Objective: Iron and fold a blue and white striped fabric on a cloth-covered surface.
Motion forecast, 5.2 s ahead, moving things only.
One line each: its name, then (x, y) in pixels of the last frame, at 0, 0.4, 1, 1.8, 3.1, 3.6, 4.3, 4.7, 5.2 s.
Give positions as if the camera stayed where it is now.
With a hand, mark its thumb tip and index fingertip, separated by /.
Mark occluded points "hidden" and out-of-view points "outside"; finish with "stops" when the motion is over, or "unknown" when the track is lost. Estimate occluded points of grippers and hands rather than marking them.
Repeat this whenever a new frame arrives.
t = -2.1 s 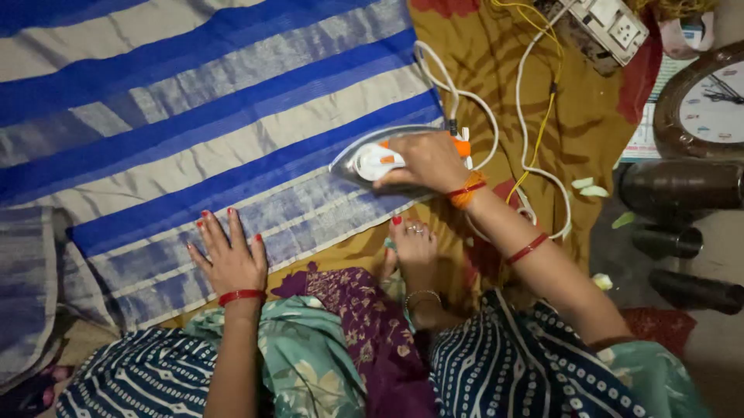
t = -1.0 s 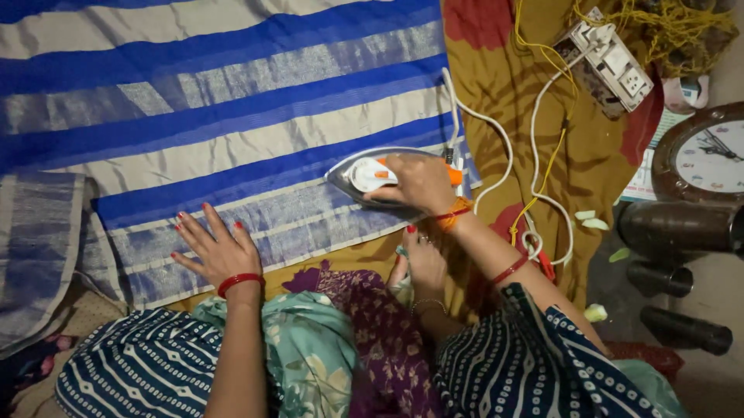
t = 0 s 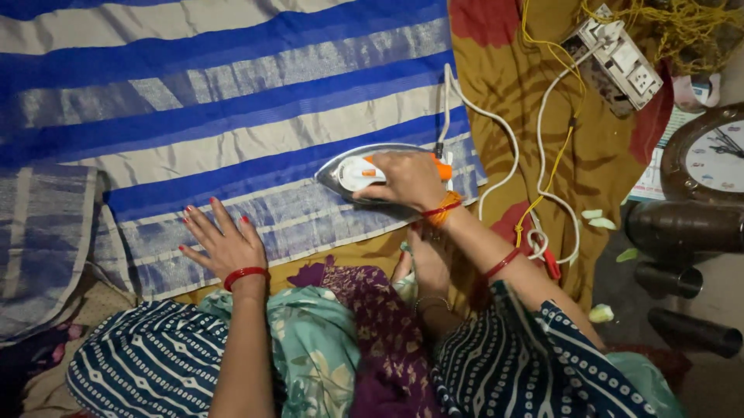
orange and white iron: (381, 173) (376, 175) (378, 179) (369, 182) (381, 207) (305, 230) (198, 212) (210, 237) (198, 232)
left hand: (242, 221)/(211, 198) (242, 220)/(211, 199) (216, 216)/(179, 199) (221, 215)/(183, 199) (212, 239)/(161, 205) (160, 229)/(135, 202) (140, 236)/(119, 205) (125, 225)/(110, 219) (133, 225)/(120, 215)
right hand: (356, 199)/(374, 166) (350, 202)/(369, 169) (352, 208)/(368, 173) (340, 211)/(358, 178) (380, 233)/(374, 200) (315, 257)/(312, 215) (177, 220)/(198, 196) (195, 258)/(209, 224) (169, 249)/(192, 220)

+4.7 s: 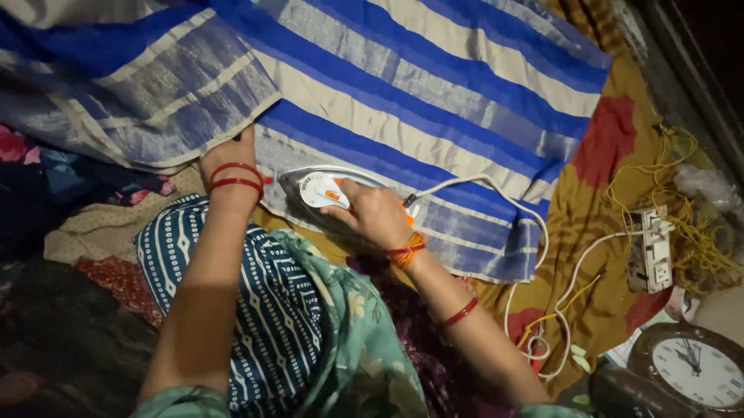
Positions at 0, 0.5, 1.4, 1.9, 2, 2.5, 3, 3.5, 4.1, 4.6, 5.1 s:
orange and white iron: (343, 203) (336, 193) (335, 191) (332, 196) (332, 189) (335, 196) (328, 163) (340, 171) (360, 180) (356, 185) (376, 133)
left hand: (243, 138)/(233, 124) (246, 141)/(239, 126) (260, 170)/(257, 115) (271, 190)/(256, 114) (270, 191)/(257, 114) (270, 188)/(258, 113) (272, 188)/(260, 113) (274, 187)/(260, 112) (274, 188)/(261, 116) (311, 157)/(318, 124) (323, 161)/(316, 126)
right hand: (323, 212)/(345, 192) (310, 192)/(333, 179) (316, 187)/(330, 166) (313, 196)/(329, 179) (311, 188)/(328, 173) (315, 197)/(333, 176) (306, 156)/(327, 137) (320, 162)/(337, 147) (344, 169)/(364, 162) (356, 178)/(364, 173) (378, 113)/(385, 117)

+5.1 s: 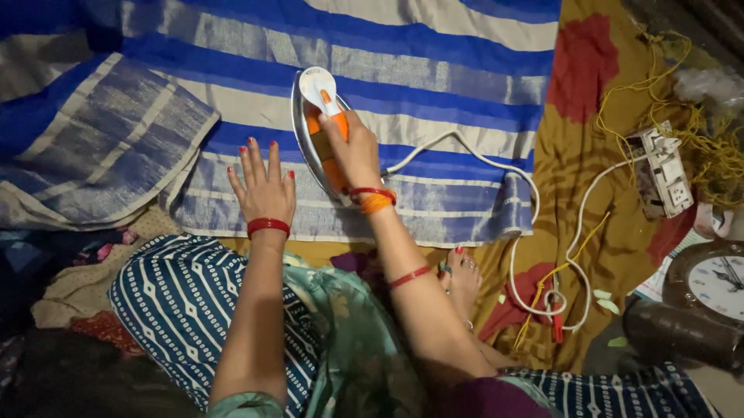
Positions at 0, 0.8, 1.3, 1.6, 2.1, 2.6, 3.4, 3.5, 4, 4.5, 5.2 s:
orange and white iron: (330, 137) (361, 139) (383, 127) (432, 174) (466, 150) (542, 174) (600, 215) (609, 217) (576, 206) (582, 187) (622, 197)
left hand: (289, 176)/(272, 143) (293, 175)/(275, 142) (296, 174)/(279, 142) (297, 177)/(281, 144) (298, 175)/(282, 142) (372, 191)/(365, 156) (393, 202)/(392, 172) (369, 194)/(372, 164) (383, 256)/(404, 241) (410, 234)/(428, 210) (424, 221)/(435, 195)
right hand: (324, 117)/(336, 117) (355, 119)/(368, 125) (371, 106)/(384, 114) (418, 165)/(427, 173) (442, 139)/(449, 138) (487, 175)/(488, 149) (536, 207)/(543, 205) (542, 209)/(551, 205) (513, 192)/(521, 184) (535, 170)/(545, 171) (599, 189)/(589, 191)

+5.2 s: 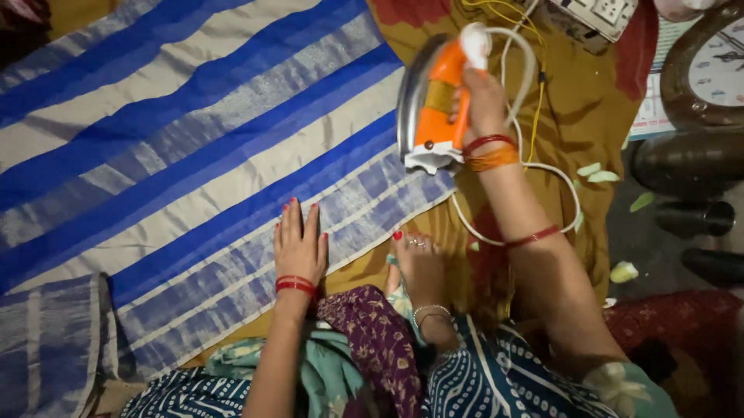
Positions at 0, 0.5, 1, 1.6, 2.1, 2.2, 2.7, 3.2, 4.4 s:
orange and white iron: (439, 99) (474, 47) (475, 46) (475, 43) outside stops
blue and white striped fabric: (198, 168) (198, 168) (198, 168) (198, 168) (198, 168) (198, 168) (198, 168) (198, 168) (170, 182)
left hand: (322, 235)/(311, 205) (363, 241)/(375, 216) (380, 259)/(389, 240) (371, 232)/(366, 203) (355, 249)/(345, 221) (355, 251)/(347, 223) (332, 264)/(315, 236) (294, 275)/(281, 261) (267, 280)/(270, 270)
right hand: (464, 66)/(459, 74) (483, 15)/(491, 1) unknown

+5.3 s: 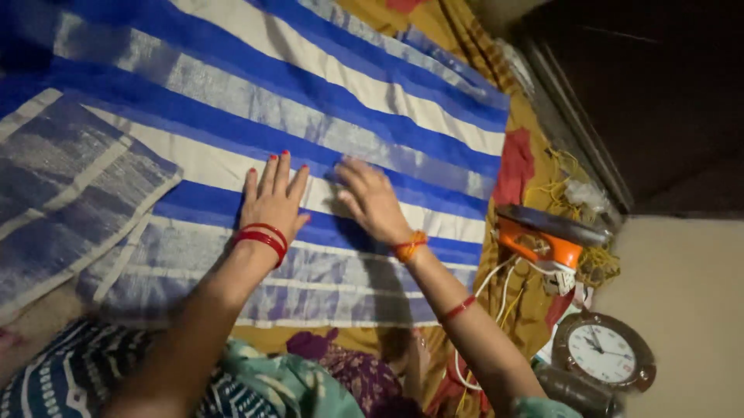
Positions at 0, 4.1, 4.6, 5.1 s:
blue and white striped fabric: (273, 139) (388, 165) (336, 160) (341, 162)
left hand: (310, 214)/(305, 166) (374, 82)/(379, 69) (292, 55)/(287, 24) unknown

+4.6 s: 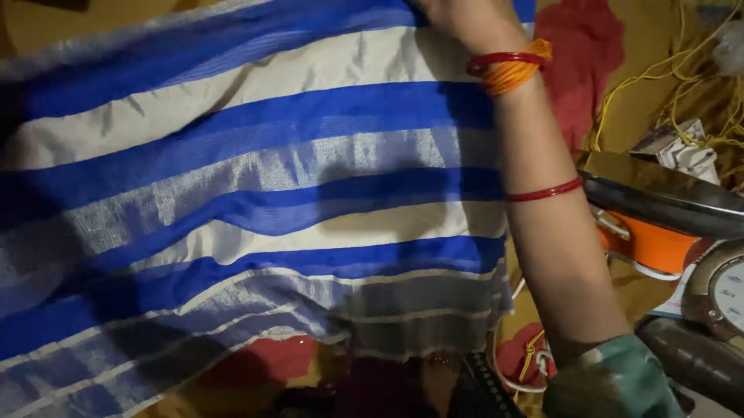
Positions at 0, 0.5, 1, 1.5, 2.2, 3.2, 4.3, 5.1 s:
blue and white striped fabric: (267, 186) (256, 192) (242, 199) (241, 216) (231, 209) (235, 235) (234, 203) (229, 224)

